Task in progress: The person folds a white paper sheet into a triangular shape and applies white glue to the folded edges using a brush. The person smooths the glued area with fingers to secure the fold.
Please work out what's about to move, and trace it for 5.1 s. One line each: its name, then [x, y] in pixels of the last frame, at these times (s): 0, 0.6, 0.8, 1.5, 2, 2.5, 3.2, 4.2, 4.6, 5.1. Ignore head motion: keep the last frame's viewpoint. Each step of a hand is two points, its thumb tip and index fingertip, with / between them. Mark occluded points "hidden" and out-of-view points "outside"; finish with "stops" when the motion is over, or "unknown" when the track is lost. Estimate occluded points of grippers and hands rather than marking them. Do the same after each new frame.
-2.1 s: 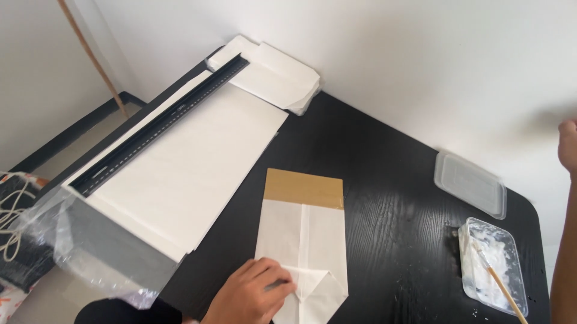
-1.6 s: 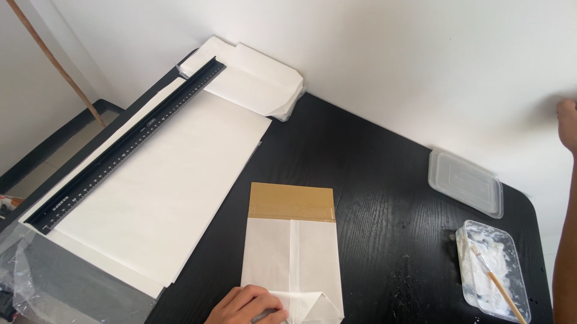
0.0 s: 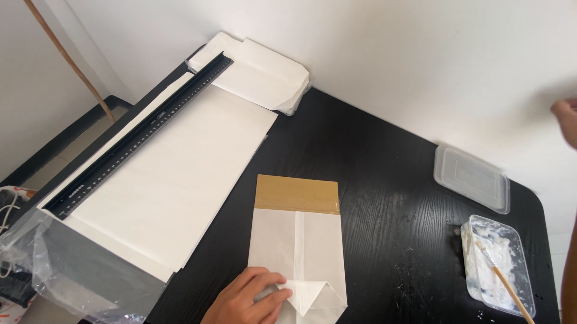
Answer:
folded white paper bag with brown band: [298, 250] [298, 269] [298, 272] [300, 266] [304, 271] [301, 278] stops
long wooden glue brush: [512, 292] [512, 292] [512, 292] [512, 292] [512, 292] [553, 264] [571, 234] outside [528, 250] [416, 287]
left hand: [281, 302]/[287, 294] [275, 298]/[281, 283] [274, 295]/[279, 285] [270, 289]/[276, 290] [274, 288]/[278, 291] [269, 291]/[274, 295] [271, 295]/[275, 296] [273, 300]/[282, 291] [272, 299]/[282, 292] [273, 295]/[279, 292]
right hand: [551, 108]/[554, 112] outside/[318, 277] [325, 309]/[316, 279] [331, 288]/[324, 282] outside/[487, 314] outside outside outside outside outside

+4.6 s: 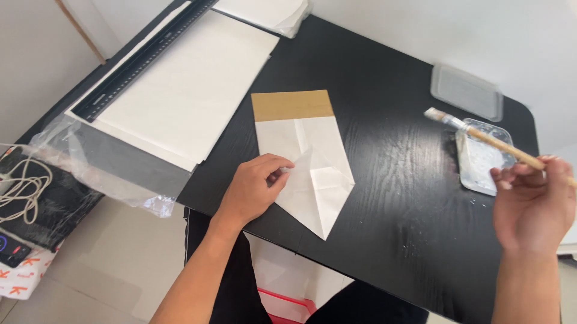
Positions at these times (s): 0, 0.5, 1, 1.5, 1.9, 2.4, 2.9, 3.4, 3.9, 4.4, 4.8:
long wooden glue brush: [514, 152] [409, 196] [393, 213] [391, 216] [393, 213] [397, 210] [426, 191] [464, 158] [447, 130] [428, 140] [423, 141]
left hand: [284, 175]/[293, 170] [285, 172]/[290, 170] [284, 171]/[290, 167] [284, 169]/[289, 165] [284, 169]/[289, 165] [284, 169]/[289, 166] [282, 169]/[287, 164] stops
right hand: [551, 161]/[540, 167] [409, 196]/[406, 192] [381, 212]/[383, 208] [377, 212]/[381, 209] [381, 211]/[386, 206] [387, 208]/[393, 205] [426, 196]/[419, 184] [471, 161]/[466, 157] [436, 131]/[430, 134] [417, 136]/[414, 141] [411, 138]/[408, 140]

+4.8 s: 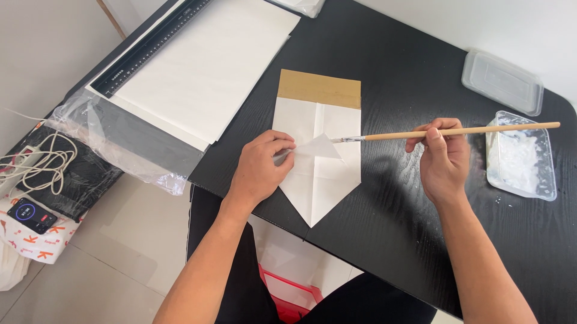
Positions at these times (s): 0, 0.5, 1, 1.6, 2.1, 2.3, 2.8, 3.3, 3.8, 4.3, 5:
long wooden glue brush: [445, 132] [442, 134] [442, 133] [448, 134] [459, 153] [445, 195] [440, 197] [428, 222] [399, 228] [395, 238] [400, 232]
right hand: [433, 128]/[429, 131] [430, 128]/[425, 129] [427, 128]/[422, 130] [431, 130]/[426, 133] [446, 146]/[444, 146] [423, 180]/[417, 177] [413, 186]/[415, 176] [391, 194]/[393, 194] [374, 207]/[371, 211] [376, 219]/[368, 219] [371, 206]/[373, 204]

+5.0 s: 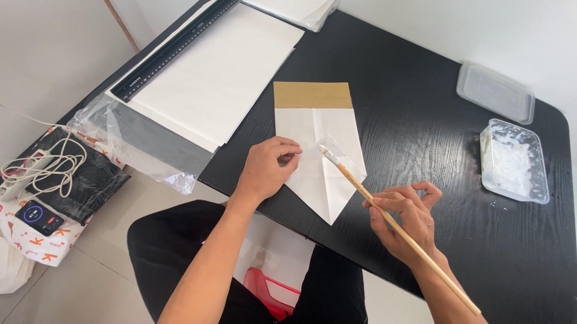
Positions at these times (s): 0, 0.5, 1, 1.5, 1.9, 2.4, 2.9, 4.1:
long wooden glue brush: [398, 228] [386, 223] [387, 222] [384, 222] [428, 205] [494, 149] [470, 121] [441, 125]
right hand: [371, 203]/[372, 202] [366, 202]/[366, 204] [367, 201]/[366, 204] [363, 203]/[363, 202] [411, 190]/[406, 187] [487, 144]/[487, 142] [442, 122]/[436, 121] [413, 126]/[406, 127]

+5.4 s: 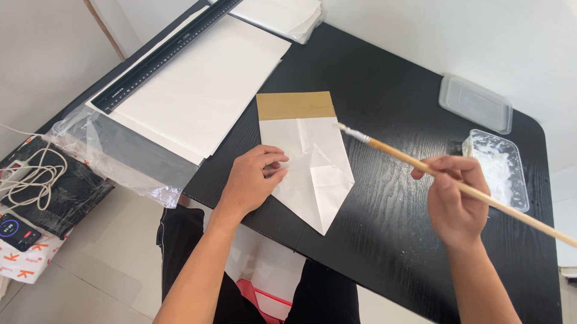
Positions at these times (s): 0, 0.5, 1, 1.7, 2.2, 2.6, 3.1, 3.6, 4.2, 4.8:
long wooden glue brush: [460, 185] [411, 214] [401, 219] [390, 227] [393, 226] [392, 226] [389, 232] [379, 237] [388, 228] [391, 223]
right hand: [443, 175]/[439, 168] [386, 200]/[392, 198] [372, 200]/[377, 199] [361, 207]/[366, 209] [362, 203]/[368, 204] [363, 202]/[367, 204] [357, 206]/[361, 209] [350, 211]/[353, 214] [362, 204]/[362, 205] [372, 203]/[375, 207]

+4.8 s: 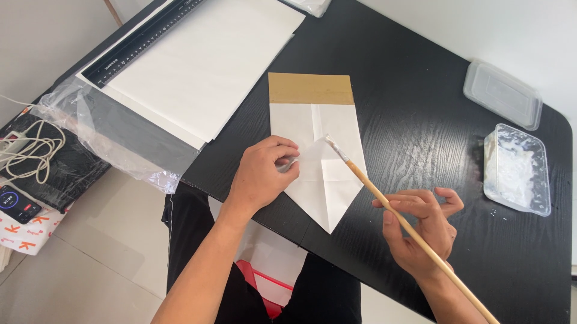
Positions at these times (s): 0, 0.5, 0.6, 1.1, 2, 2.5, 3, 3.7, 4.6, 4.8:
long wooden glue brush: [410, 230] [400, 238] [400, 238] [398, 232] [385, 244] [391, 242] [401, 233] [497, 196] [464, 109] [461, 109]
right hand: [389, 206]/[394, 211] [373, 207]/[378, 213] [373, 207]/[377, 211] [373, 205]/[377, 210] [359, 212]/[363, 218] [363, 209]/[368, 216] [374, 203]/[379, 207] [464, 175]/[469, 167] [423, 118]/[420, 122] [420, 118]/[415, 120]

